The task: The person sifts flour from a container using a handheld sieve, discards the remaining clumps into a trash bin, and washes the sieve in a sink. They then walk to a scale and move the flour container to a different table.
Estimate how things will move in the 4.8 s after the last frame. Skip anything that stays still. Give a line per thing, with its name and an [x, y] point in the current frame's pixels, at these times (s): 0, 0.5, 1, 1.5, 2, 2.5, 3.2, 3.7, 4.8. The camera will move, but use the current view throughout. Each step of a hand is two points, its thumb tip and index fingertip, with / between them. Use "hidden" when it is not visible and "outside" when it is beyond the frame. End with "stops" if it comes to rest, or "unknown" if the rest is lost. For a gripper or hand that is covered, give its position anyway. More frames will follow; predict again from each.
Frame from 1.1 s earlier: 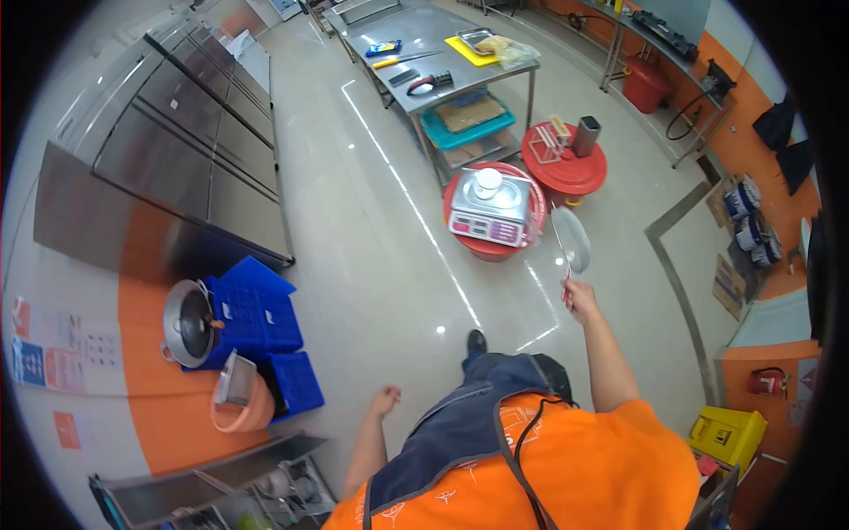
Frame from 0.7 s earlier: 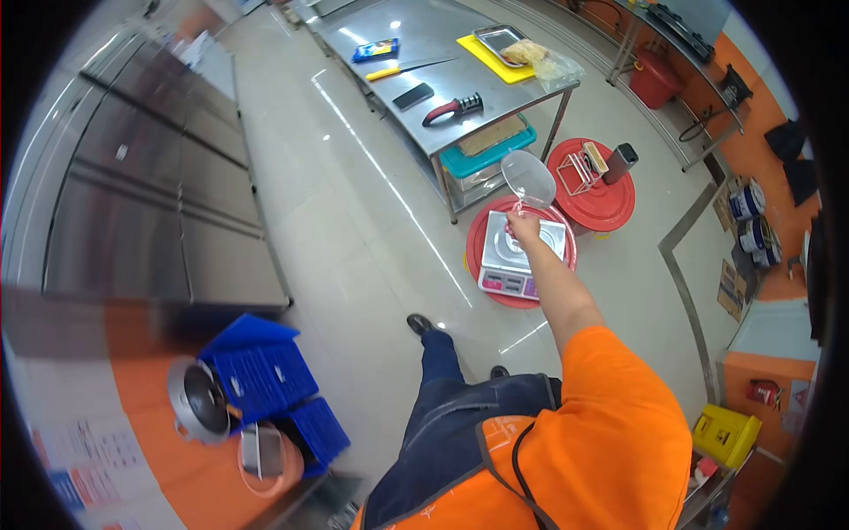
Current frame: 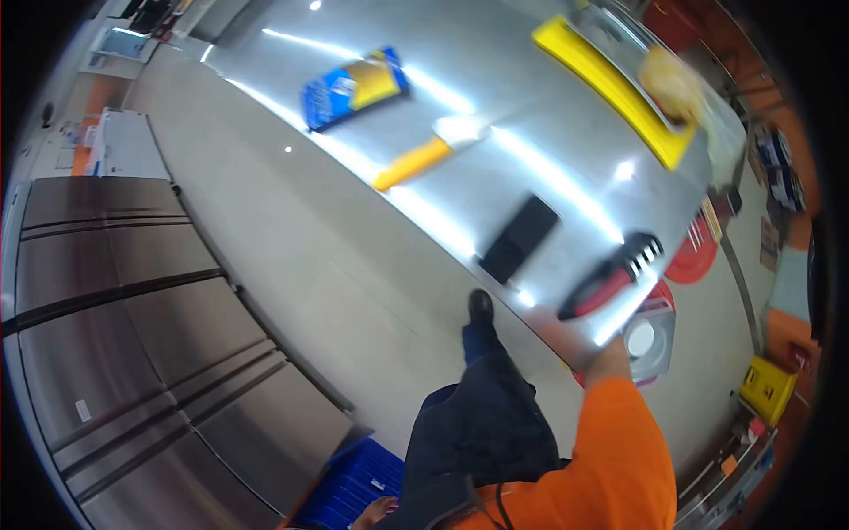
large steel pan of flour: outside outside outside outside [169, 125] [165, 268] [249, 286] [254, 250] [302, 161]
black plastic bag: hidden hidden hidden hidden [364, 124] [364, 124] [364, 124] [360, 152] [311, 205]
left hand: [388, 502]/[389, 493] [268, 403]/[275, 407] [135, 218]/[140, 218] [134, 233]/[140, 236] [136, 162]/[140, 163] [156, 155]/[161, 155] [296, 133]/[300, 145] [307, 129]/[315, 130] [263, 123]/[278, 123]
right hand: [572, 288]/[578, 288] [472, 320]/[484, 319] [160, 82]/[165, 84] [174, 31]/[181, 36] [122, 183]/[129, 182] [139, 302]/[141, 302] [213, 319]/[212, 317] [223, 299]/[225, 296] [286, 167]/[285, 167]

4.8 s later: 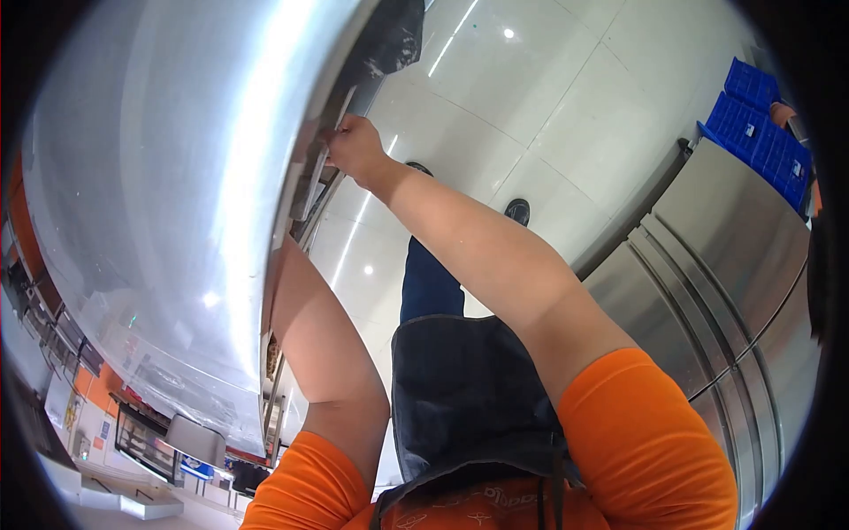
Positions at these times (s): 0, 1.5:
left hand: [195, 155]/[200, 123] [386, 451]/[391, 443]
right hand: [324, 134]/[326, 141] [197, 455]/[200, 446]

